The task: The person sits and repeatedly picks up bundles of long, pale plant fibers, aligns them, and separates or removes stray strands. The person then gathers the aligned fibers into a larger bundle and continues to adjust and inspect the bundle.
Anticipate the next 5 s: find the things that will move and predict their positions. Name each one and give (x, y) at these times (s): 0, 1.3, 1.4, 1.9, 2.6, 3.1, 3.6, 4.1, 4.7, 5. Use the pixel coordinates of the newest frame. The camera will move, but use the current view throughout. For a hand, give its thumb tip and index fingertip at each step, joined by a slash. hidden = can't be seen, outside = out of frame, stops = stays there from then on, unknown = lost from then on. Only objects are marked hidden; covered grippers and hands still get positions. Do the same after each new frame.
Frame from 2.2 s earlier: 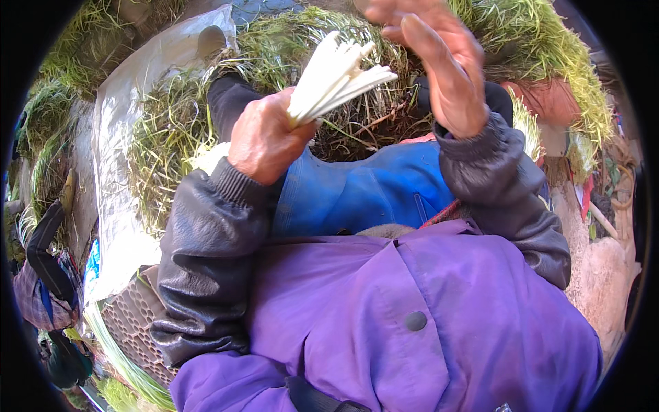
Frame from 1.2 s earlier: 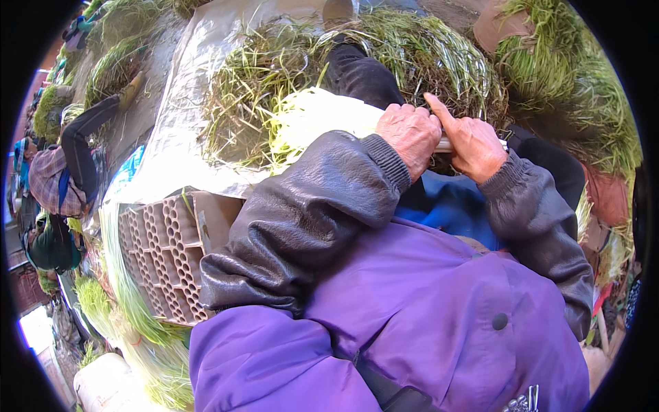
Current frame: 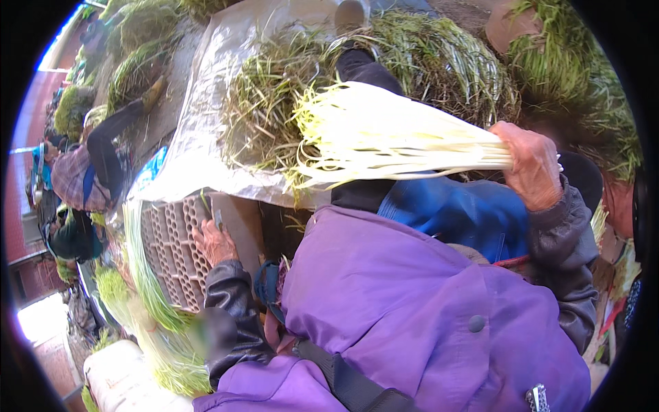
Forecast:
bundle of long pale yellow-white stalks: (404, 136) (417, 139) (414, 134) (418, 98) (411, 142) (396, 198) (409, 176) (455, 159) (504, 179) (490, 181)
left hand: (223, 231)/(212, 222) (222, 233)/(209, 219) (222, 237)/(209, 223) (223, 237)/(215, 230) (220, 242)/(210, 229) (216, 242)/(205, 230) (216, 235)/(204, 227) (319, 231)/(311, 225) (299, 222)/(292, 220) (300, 216)/(293, 214)
right hand: (497, 142)/(496, 138) (519, 135)/(519, 121) (530, 122)/(529, 105) (539, 85)/(534, 55) (517, 117)/(514, 91) (502, 154)/(501, 129) (512, 148)/(512, 120) (540, 153)/(545, 123) (560, 183)/(564, 158) (551, 175)/(555, 157)

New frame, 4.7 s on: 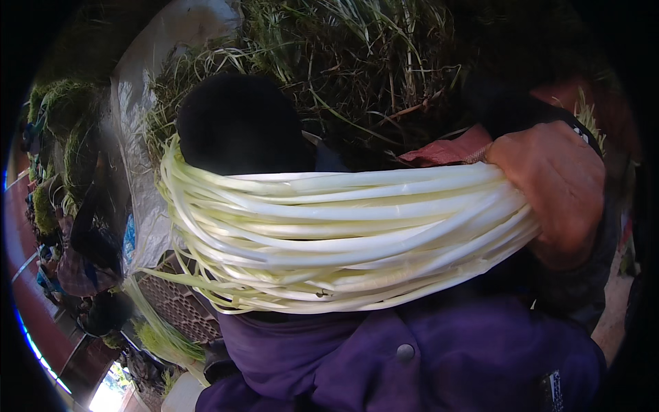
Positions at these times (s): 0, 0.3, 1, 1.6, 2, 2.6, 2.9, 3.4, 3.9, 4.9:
bundle of long pale yellow-white stalks: (355, 237) (336, 242) (266, 207) (286, 228) (297, 278) (310, 281) (315, 246) (311, 232) (299, 222) (263, 231)
left hand: (251, 245)/(245, 244) (249, 239)/(244, 239) (261, 226)/(267, 227) (171, 270)/(166, 263) (283, 316)/(269, 325) (300, 306)/(285, 308) (207, 242)/(201, 243) (275, 301)/(284, 309) (211, 239)/(216, 232) (212, 254)/(206, 251)
right hand: (499, 192)/(501, 150) (475, 185)/(478, 153) (426, 145)/(403, 123) (505, 210)/(515, 209) (510, 237)/(525, 229) (513, 267)/(523, 257) (503, 263)/(511, 260) (492, 265)/(500, 252) (509, 261)/(512, 250) (509, 230)/(511, 204)

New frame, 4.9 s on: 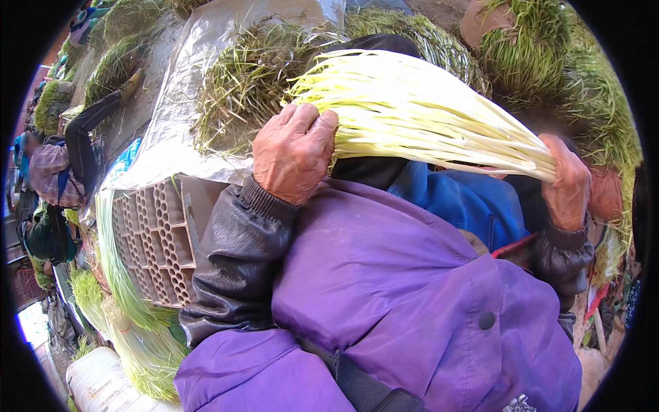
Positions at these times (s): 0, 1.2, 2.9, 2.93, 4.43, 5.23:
left hand: (328, 129)/(331, 119) (313, 124)/(317, 119) (234, 135)/(231, 126) (236, 131)/(234, 120) (323, 106)/(325, 96) (321, 113)/(325, 101)
right hand: (543, 152)/(542, 138) (546, 159)/(545, 146) (558, 178)/(559, 164) stops

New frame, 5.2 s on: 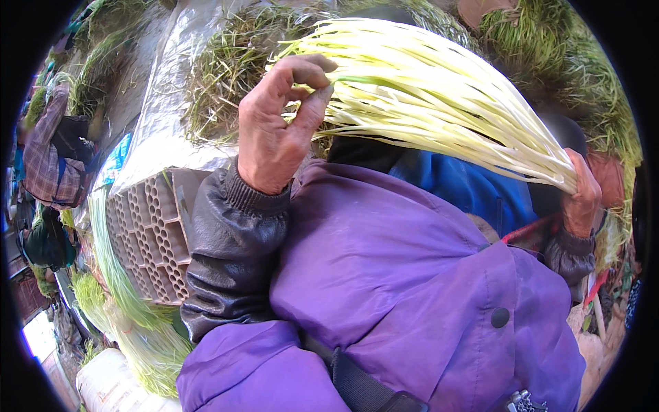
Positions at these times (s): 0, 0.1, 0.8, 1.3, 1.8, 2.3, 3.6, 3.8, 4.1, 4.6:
bundle of long pale yellow-white stalks: (438, 93) (440, 93) (450, 96) (455, 99) (430, 93) (422, 86) (423, 101) (423, 98) (418, 96) (423, 93)
left hand: (320, 91)/(324, 76) (328, 81)/(335, 66) (392, 89)/(409, 68) (406, 99)/(419, 90) (221, 106)/(226, 80) (322, 100)/(333, 85) (321, 124)/(323, 99) (282, 139)/(282, 121) (233, 153)/(235, 138) (239, 154)/(238, 137)

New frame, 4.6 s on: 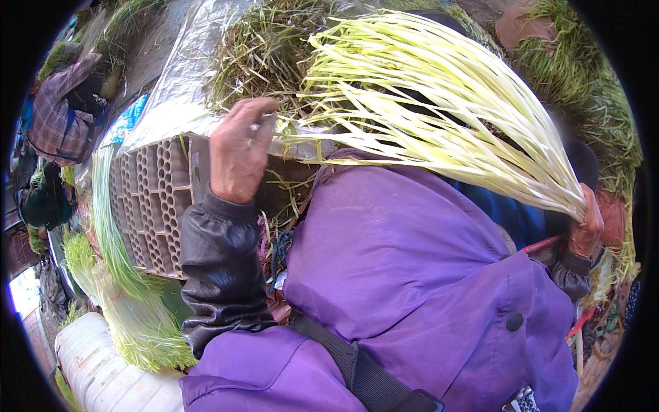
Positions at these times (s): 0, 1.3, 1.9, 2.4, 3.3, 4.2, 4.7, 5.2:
left hand: (275, 127)/(277, 109) (333, 145)/(360, 86) (368, 122)/(383, 99) (271, 128)/(281, 117) (353, 128)/(352, 115) (281, 122)/(286, 103) (300, 102)/(332, 73) (322, 105)/(327, 94)

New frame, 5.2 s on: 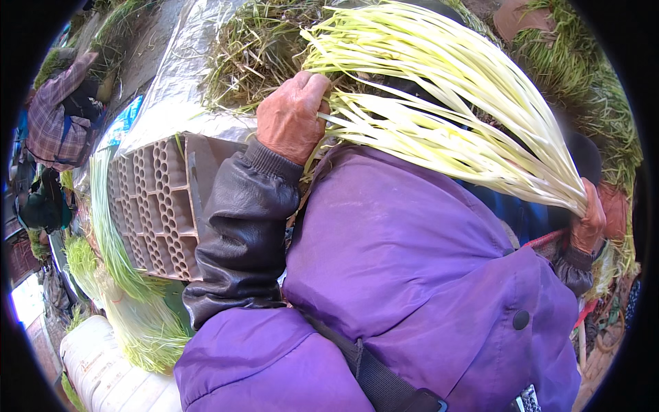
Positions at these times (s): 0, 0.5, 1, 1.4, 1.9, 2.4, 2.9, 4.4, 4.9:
bundle of long pale yellow-white stalks: (460, 100) (461, 102) (463, 101) (462, 101) (459, 100) (464, 98) (462, 94) (492, 110) (494, 114)
left hand: (318, 100)/(323, 88) (244, 129)/(251, 116) (349, 136)/(398, 73) (346, 135)/(366, 111) (332, 131)/(346, 119) (334, 127)/(341, 121) (341, 123)/(340, 115) (451, 189)/(461, 169) (454, 177)/(460, 168)

